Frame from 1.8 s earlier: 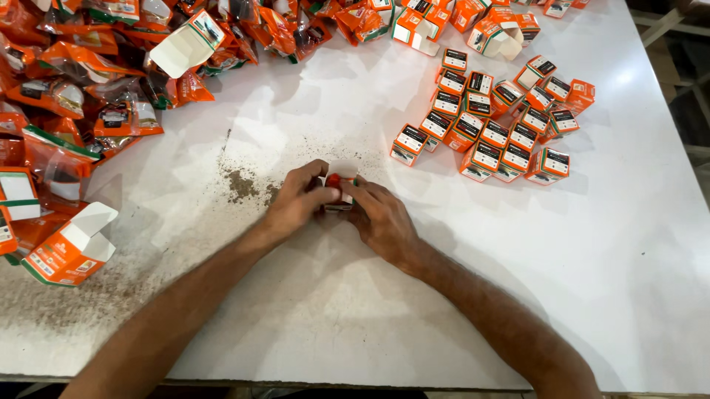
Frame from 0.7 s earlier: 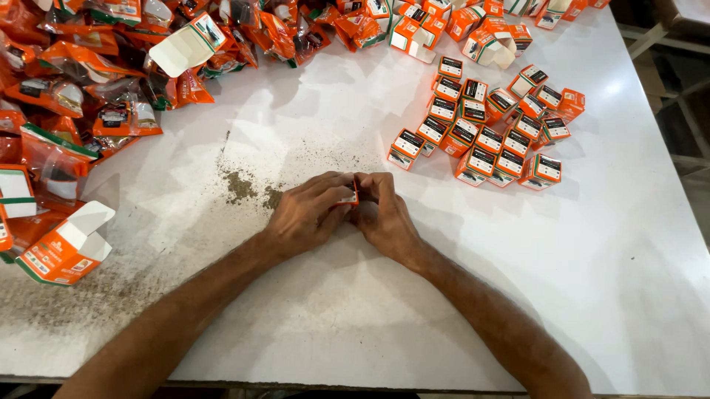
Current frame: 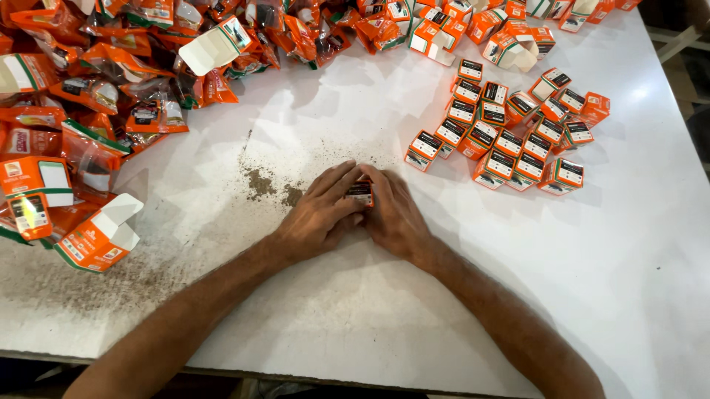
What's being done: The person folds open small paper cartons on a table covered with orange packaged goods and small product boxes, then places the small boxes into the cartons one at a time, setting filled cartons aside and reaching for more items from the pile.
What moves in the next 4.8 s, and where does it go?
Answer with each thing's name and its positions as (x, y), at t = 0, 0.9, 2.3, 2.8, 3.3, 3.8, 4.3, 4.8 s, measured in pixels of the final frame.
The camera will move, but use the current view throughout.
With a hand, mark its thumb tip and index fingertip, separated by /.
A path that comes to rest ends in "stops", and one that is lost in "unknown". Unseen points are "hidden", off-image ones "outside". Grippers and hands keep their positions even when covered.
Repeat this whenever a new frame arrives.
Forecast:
small orange carton: (359, 193) (441, 134) stops
small orange carton: (217, 45) (284, 15) (354, 164) (356, 161) (361, 171) (342, 164) (336, 166) (342, 173)
orange plastic packet: hidden hidden (318, 134) (353, 163) (356, 158) (341, 160) (330, 157) hidden
left hand: (359, 215)/(362, 201) (265, 43)/(265, 9) (299, 144)/(309, 115) (348, 173)/(348, 150) (356, 165)/(354, 160) (339, 151)/(338, 150) (327, 159)/(330, 153) (333, 160)/(342, 146)
right hand: (365, 215)/(367, 165) (387, 146)/(402, 106) (350, 186)/(356, 161) (350, 183)/(350, 160) (351, 184)/(351, 158) (341, 175)/(357, 141) (338, 178)/(336, 150) (343, 184)/(347, 166)

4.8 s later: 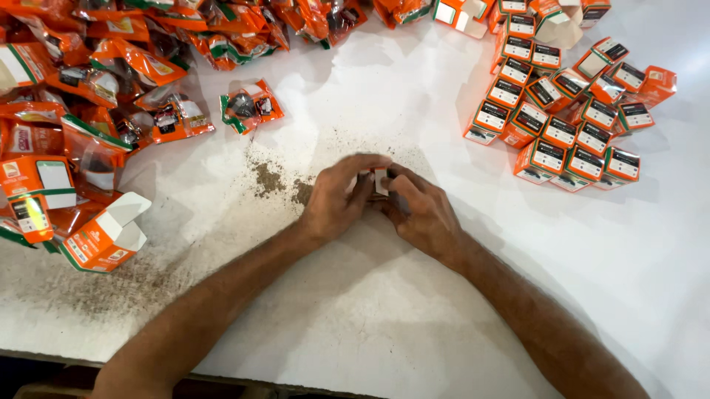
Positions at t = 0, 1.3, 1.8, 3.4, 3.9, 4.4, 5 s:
small orange carton: (377, 183) (557, 67) stops
left hand: (369, 178)/(382, 159) (321, 153)/(316, 116) outside outside outside outside outside
right hand: (381, 207)/(388, 184) (497, 228)/(589, 148) (608, 168)/(679, 56) (480, 143)/(491, 74) (455, 145)/(460, 87) (466, 149)/(467, 87) (514, 168)/(519, 96)

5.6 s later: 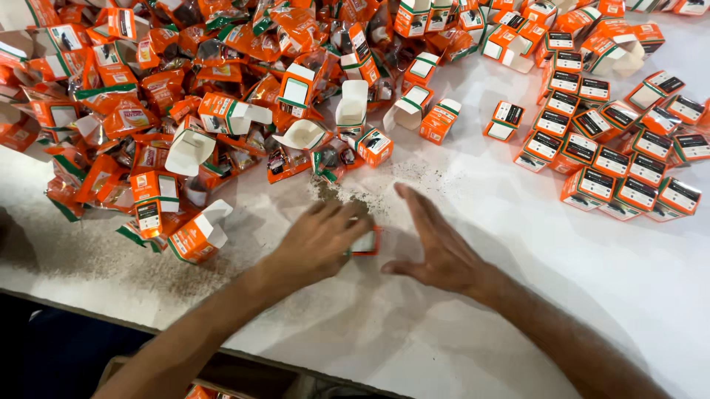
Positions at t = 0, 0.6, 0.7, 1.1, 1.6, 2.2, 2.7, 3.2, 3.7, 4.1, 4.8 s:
small orange carton: (364, 239) (430, 214) (431, 217) (438, 222) (459, 224) (467, 220) (485, 229) (499, 225) (633, 184) stops
small orange carton: (369, 145) (369, 145) (369, 145) (369, 145) (369, 145) (369, 145) (369, 145) (369, 145) (405, 151) (448, 203) (439, 223)
orange plastic packet: (334, 160) (332, 161) (329, 166) (429, 233) (450, 219) (452, 217) hidden hidden hidden hidden hidden
orange plastic packet: (288, 164) (288, 164) (288, 164) (288, 164) (288, 164) (288, 164) (288, 164) (288, 164) (288, 164) (311, 180) (355, 212)
left hand: (346, 247)/(363, 220) (345, 175)/(342, 149) (344, 185)/(343, 151) (427, 243)/(432, 231) (453, 219)/(445, 193) (447, 215)/(456, 207) (453, 238)/(469, 216) (450, 249)/(465, 235) (407, 168)/(430, 143) (330, 179)/(329, 156) (358, 226)/(371, 203)
right hand: (392, 256)/(408, 187) (434, 242)/(446, 201) (434, 247)/(446, 204) (443, 252)/(451, 214) (448, 249)/(463, 202) (461, 247)/(464, 211) (462, 245)/(485, 212) (461, 249)/(468, 231) (483, 219)/(483, 186) (458, 230)/(466, 192) (445, 247)/(458, 212)

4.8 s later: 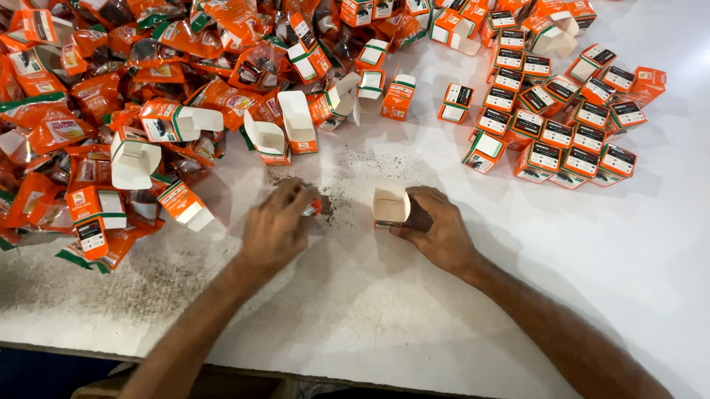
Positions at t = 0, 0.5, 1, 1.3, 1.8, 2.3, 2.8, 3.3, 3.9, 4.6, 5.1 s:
small orange carton: (392, 208) (397, 196) (392, 195) (392, 201) (396, 207) (394, 207) (463, 143) (480, 133) stops
small orange carton: (297, 123) (297, 123) (297, 123) (297, 123) (297, 123) (297, 123) (297, 123) (402, 187) (398, 208) (421, 210) (410, 212)
small orange carton: (267, 141) (267, 141) (267, 141) (267, 141) (267, 141) (267, 141) (259, 128) (319, 139) (324, 152) stops
orange plastic packet: (312, 206) (396, 193) (395, 197) hidden hidden hidden hidden hidden hidden hidden hidden
orange plastic packet: hidden hidden hidden hidden hidden hidden hidden hidden (279, 112) (410, 212) (404, 204)
left hand: (305, 218)/(314, 194) (391, 217)/(392, 199) (390, 196)/(380, 189) (383, 199)/(383, 195) (384, 213)/(394, 198) (386, 227)/(394, 211) (298, 161)/(292, 133) (310, 142)/(312, 125) (289, 128)/(273, 102) (399, 236)/(404, 209) (399, 216)/(401, 200)
right hand: (392, 231)/(402, 195) (397, 231)/(400, 193) (397, 224)/(411, 182) (399, 226)/(397, 191) (397, 227)/(413, 197) (398, 230)/(400, 212) (442, 183)/(456, 144) (389, 222)/(404, 176) (387, 231)/(393, 189) (399, 229)/(402, 194) (398, 236)/(401, 190)

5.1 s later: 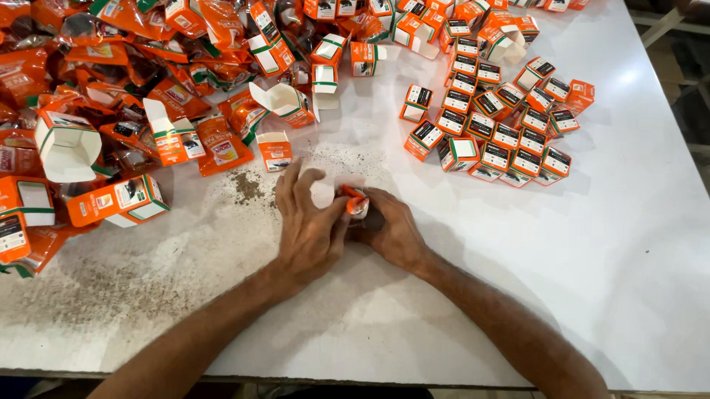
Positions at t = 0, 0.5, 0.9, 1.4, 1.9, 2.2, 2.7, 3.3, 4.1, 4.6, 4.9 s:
small orange carton: (355, 211) (348, 200) (350, 199) (351, 203) (359, 205) (356, 204) (362, 200) (452, 121) stops
small orange carton: (274, 152) (274, 152) (274, 152) (274, 152) (274, 152) (274, 152) (274, 152) (348, 206) (245, 229) (359, 187) (355, 194)
orange plastic packet: (221, 146) (221, 146) (221, 146) (221, 146) (221, 146) (221, 146) (221, 146) (221, 146) (229, 142) (297, 173) (347, 196)
left hand: (349, 215)/(351, 199) (341, 196)/(335, 182) (344, 194)/(340, 190) (340, 202)/(350, 192) (352, 213)/(358, 195) (353, 218)/(355, 203) (339, 223)/(347, 209) (314, 192)/(316, 167) (243, 148)/(220, 138) (307, 189)/(285, 174) (336, 226)/(348, 205)
right hand: (349, 235)/(352, 190) (353, 227)/(374, 174) (408, 234)/(432, 208) (365, 228)/(354, 192) (364, 226)/(371, 204) (363, 224)/(375, 194) (368, 208)/(373, 168) (368, 221)/(355, 193) (234, 260)/(237, 219) (358, 215)/(361, 178) (354, 227)/(355, 189)

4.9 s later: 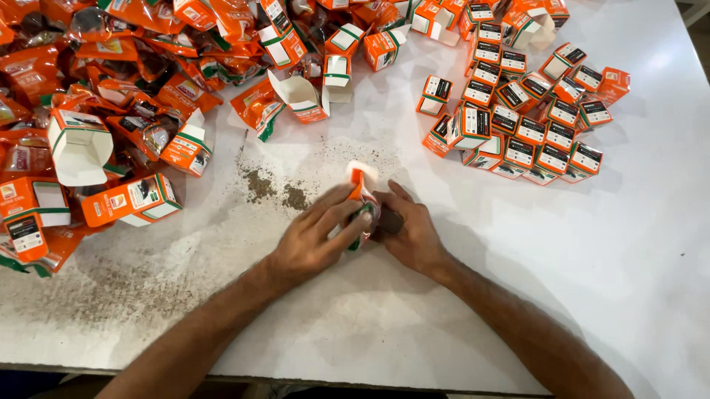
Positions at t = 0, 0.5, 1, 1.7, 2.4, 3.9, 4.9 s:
small orange carton: (368, 199) (372, 202) (357, 202) (357, 211) (357, 211) (466, 124) (466, 124)
small orange carton: (300, 96) (300, 96) (300, 96) (300, 96) (300, 96) (368, 178) (373, 192)
orange plastic packet: (259, 106) (259, 106) (259, 106) (259, 106) (259, 106) (259, 106) (362, 195)
left hand: (348, 234)/(361, 216) (361, 204)/(355, 177) (359, 197)/(354, 196) (347, 227)/(359, 210) (351, 226)/(356, 212) (293, 141)/(311, 107) (359, 211)/(367, 194)
right hand: (366, 233)/(368, 194) (365, 232)/(369, 193) (365, 230)/(369, 192) (366, 228)/(378, 202) (364, 231)/(365, 208) (358, 202)/(376, 154) (367, 216)/(368, 183)

